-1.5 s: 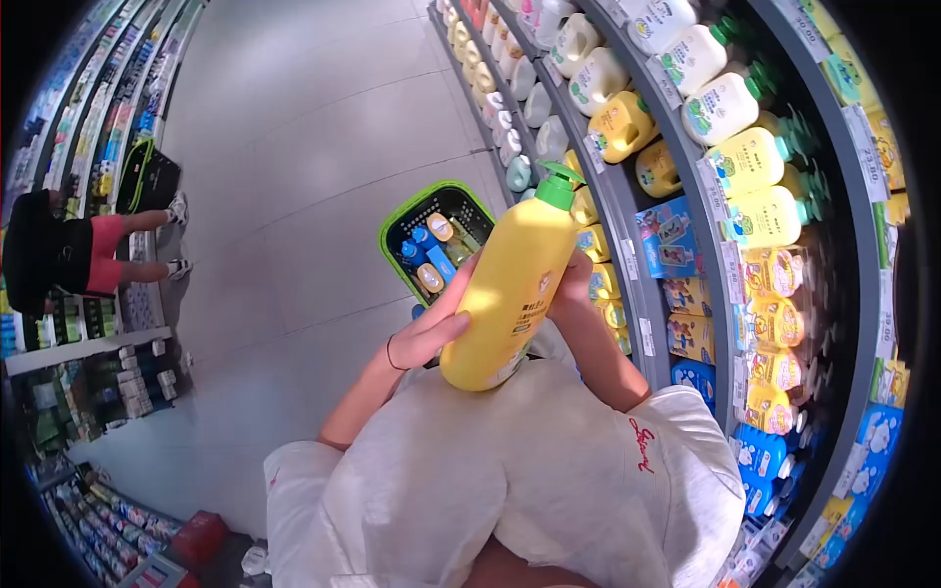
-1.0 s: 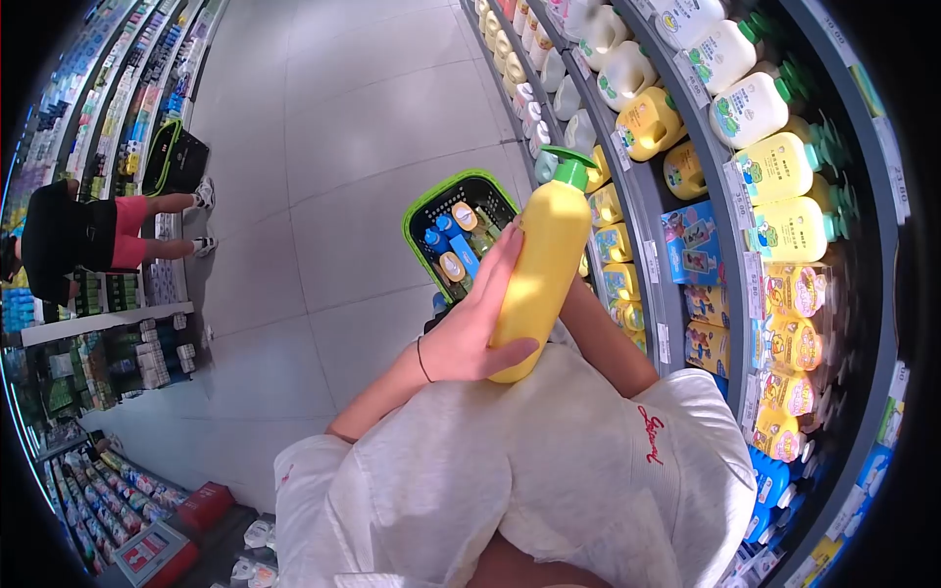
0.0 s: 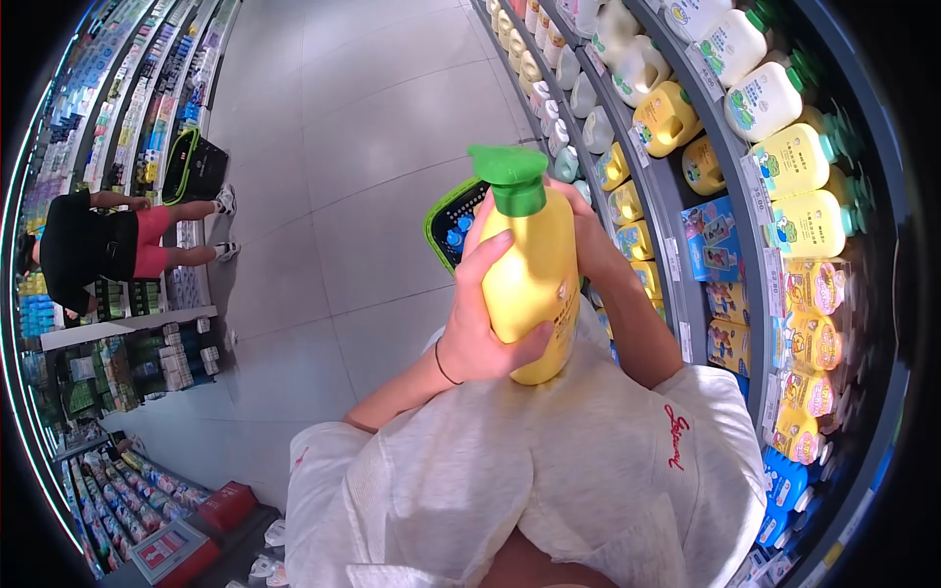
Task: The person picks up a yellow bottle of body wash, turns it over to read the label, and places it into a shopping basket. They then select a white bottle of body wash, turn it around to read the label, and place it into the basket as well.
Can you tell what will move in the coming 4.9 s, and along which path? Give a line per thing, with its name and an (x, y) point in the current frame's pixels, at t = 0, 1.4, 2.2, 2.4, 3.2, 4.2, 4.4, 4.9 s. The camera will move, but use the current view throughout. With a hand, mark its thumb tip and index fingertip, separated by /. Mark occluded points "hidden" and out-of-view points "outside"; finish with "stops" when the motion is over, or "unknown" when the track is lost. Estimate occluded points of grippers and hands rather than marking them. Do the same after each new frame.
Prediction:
yellow body wash bottle with green pump: (531, 272) (542, 285) (526, 276) (526, 276) (527, 279) (527, 290) (533, 293) (524, 298)
left hand: (541, 326)/(509, 242) (550, 306)/(540, 302) (509, 290)/(494, 285) (504, 286)/(489, 279) (488, 278)/(476, 272) (485, 286)/(474, 281) (493, 299)/(479, 290) (480, 257)/(505, 239)
right hand: (530, 213)/(518, 207) (548, 221)/(528, 211) (537, 222)/(520, 213) (540, 225)/(529, 222) (559, 250)/(564, 243) (582, 241)/(589, 270) (600, 269)/(606, 299) (598, 365)/(495, 362)

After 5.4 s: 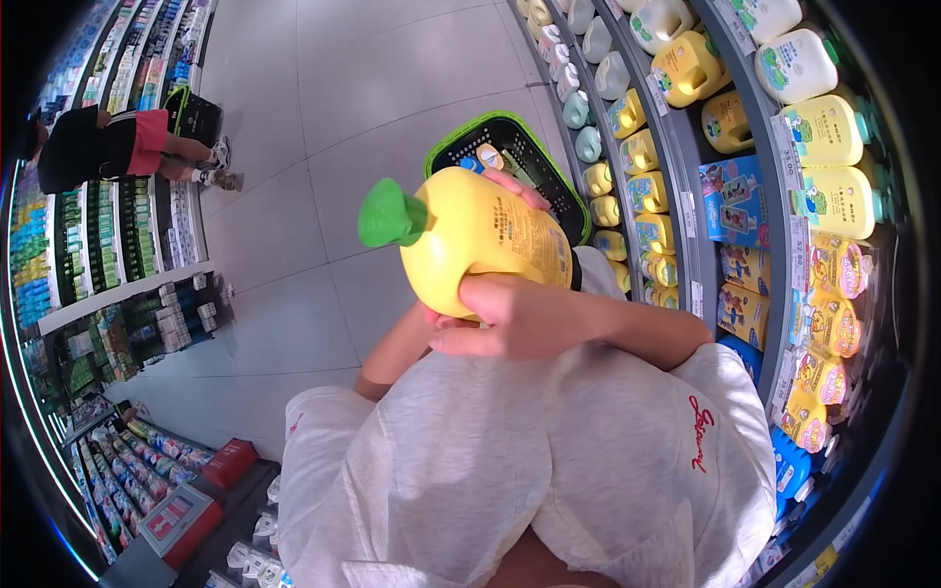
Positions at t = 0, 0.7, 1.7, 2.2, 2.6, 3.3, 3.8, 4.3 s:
yellow body wash bottle with green pump: (478, 243) (475, 267) (490, 259) (491, 250) (462, 245) (552, 189) (554, 192) (562, 201)
left hand: (427, 319)/(509, 194) (471, 188)/(517, 210) (517, 193)/(529, 202) (496, 191)/(512, 192) (450, 210)/(455, 198) (429, 321)/(428, 320) (445, 263)/(451, 265) (431, 300)/(436, 303)
right hand: (445, 354)/(440, 328) (454, 376)/(472, 369) (462, 367)/(456, 349) (457, 344)/(458, 334) (465, 316)/(454, 290) (648, 233)/(645, 236) (647, 231)/(643, 239) (571, 225)/(580, 231)

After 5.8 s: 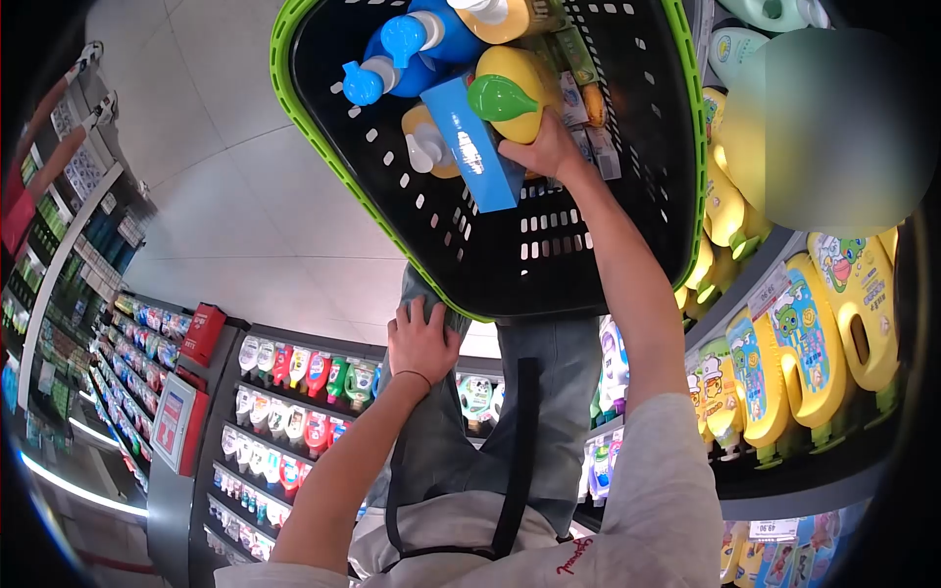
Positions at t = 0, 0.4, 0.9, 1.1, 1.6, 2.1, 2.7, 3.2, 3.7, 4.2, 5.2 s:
yellow body wash bottle with green pump: (515, 94) (513, 96) (508, 99) (507, 91) outside stops
black shopping basket with green rim: (500, 140) (500, 140) (500, 140) (500, 140) (500, 140) (501, 139) (506, 133) (502, 111) (515, 94) (497, 69) outside
right hand: (501, 144)/(499, 120) (503, 146)/(502, 123) (512, 139)/(522, 117) (508, 130)/(517, 110) (568, 175)/(573, 159) (689, 248)/(716, 237) (672, 208)/(691, 205) (673, 202)/(694, 197) (676, 193)/(703, 188) (684, 170)/(704, 171) (698, 25)/(724, 35)

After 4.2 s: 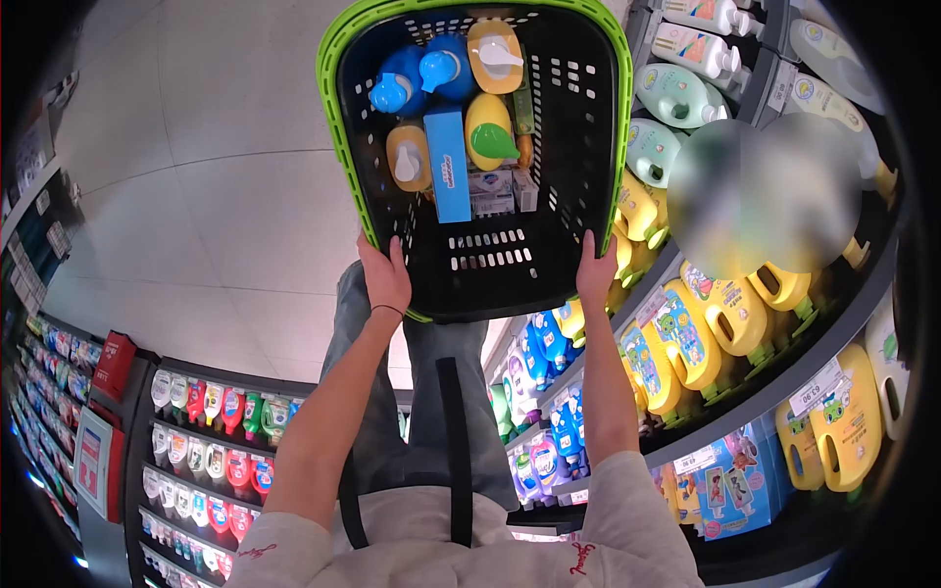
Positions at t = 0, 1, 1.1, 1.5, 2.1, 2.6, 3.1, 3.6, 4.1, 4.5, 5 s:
black shopping basket with green rim: (476, 156) (509, 71) (507, 73) (494, 57) (412, 63) (412, 60) (412, 71) (428, 79) (450, 66) (463, 59) (470, 52)
left hand: (394, 240)/(370, 226) (381, 114)/(350, 105) (378, 114)/(350, 109) (388, 124)/(349, 108) (389, 148)/(361, 128) (386, 161)/(363, 134) (359, 159)/(340, 136) (358, 154)/(338, 131) (389, 157)/(368, 135) (396, 149)/(370, 127) (382, 148)/(362, 125)
right hand: (591, 232)/(603, 230) (619, 142)/(635, 143) (617, 138)/(634, 142) (628, 128)/(648, 133) outside outside outside outside outside outside outside

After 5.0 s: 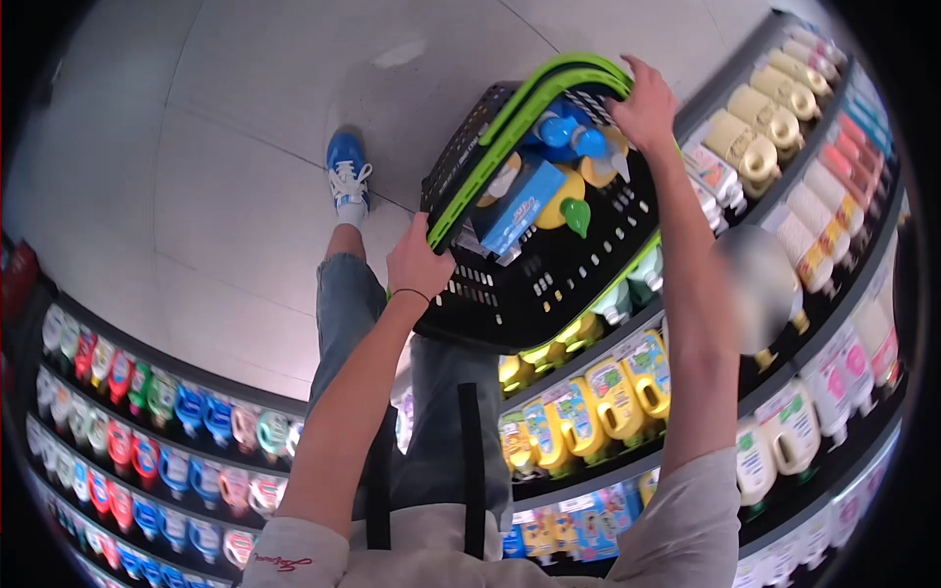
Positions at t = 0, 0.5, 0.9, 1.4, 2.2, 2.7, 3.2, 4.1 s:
black shopping basket with green rim: (537, 206) (623, 340) stops
yellow body wash bottle with green pump: (696, 488) (696, 488) (696, 488) (696, 488) (696, 488) (677, 548) outside outside
left hand: (441, 250)/(428, 218) (416, 288)/(395, 236) (295, 407)/(290, 395) (548, 566)/(553, 549) outside outside outside outside
right hand: (609, 92)/(625, 56) (559, 421)/(577, 405) (556, 453)/(557, 437) (649, 509)/(659, 499) (687, 497)/(691, 480) (666, 546)/(674, 546) outside outside

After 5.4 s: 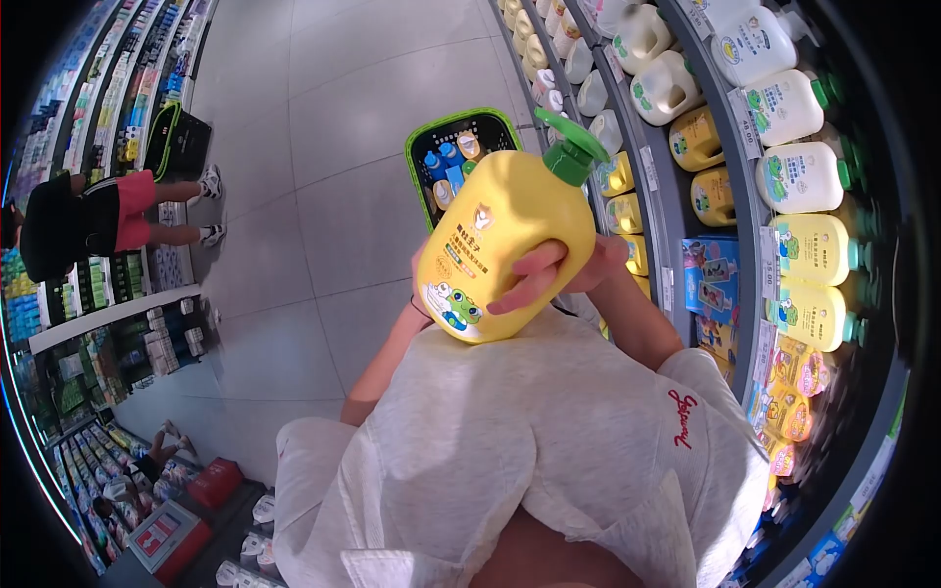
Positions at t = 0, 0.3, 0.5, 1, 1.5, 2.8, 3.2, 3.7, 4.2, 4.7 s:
yellow body wash bottle with green pump: (506, 244) (510, 243) (513, 240) (515, 242) (513, 239) (532, 202) (540, 217) (470, 243) (478, 240) (488, 263)
left hand: (450, 248)/(455, 242) (444, 253)/(450, 248) (439, 260)/(448, 250) (427, 242)/(458, 247) (433, 229)/(466, 205) (431, 227)/(446, 200) (440, 227)/(455, 201) unknown
right hand: (625, 244)/(514, 268) (628, 234)/(576, 271) (620, 228)/(621, 263) (605, 239)/(608, 246) (593, 250)/(597, 251) (557, 260)/(570, 255) (519, 277)/(518, 240) (453, 324)/(465, 311) (460, 329)/(469, 324) (452, 355)/(470, 330)

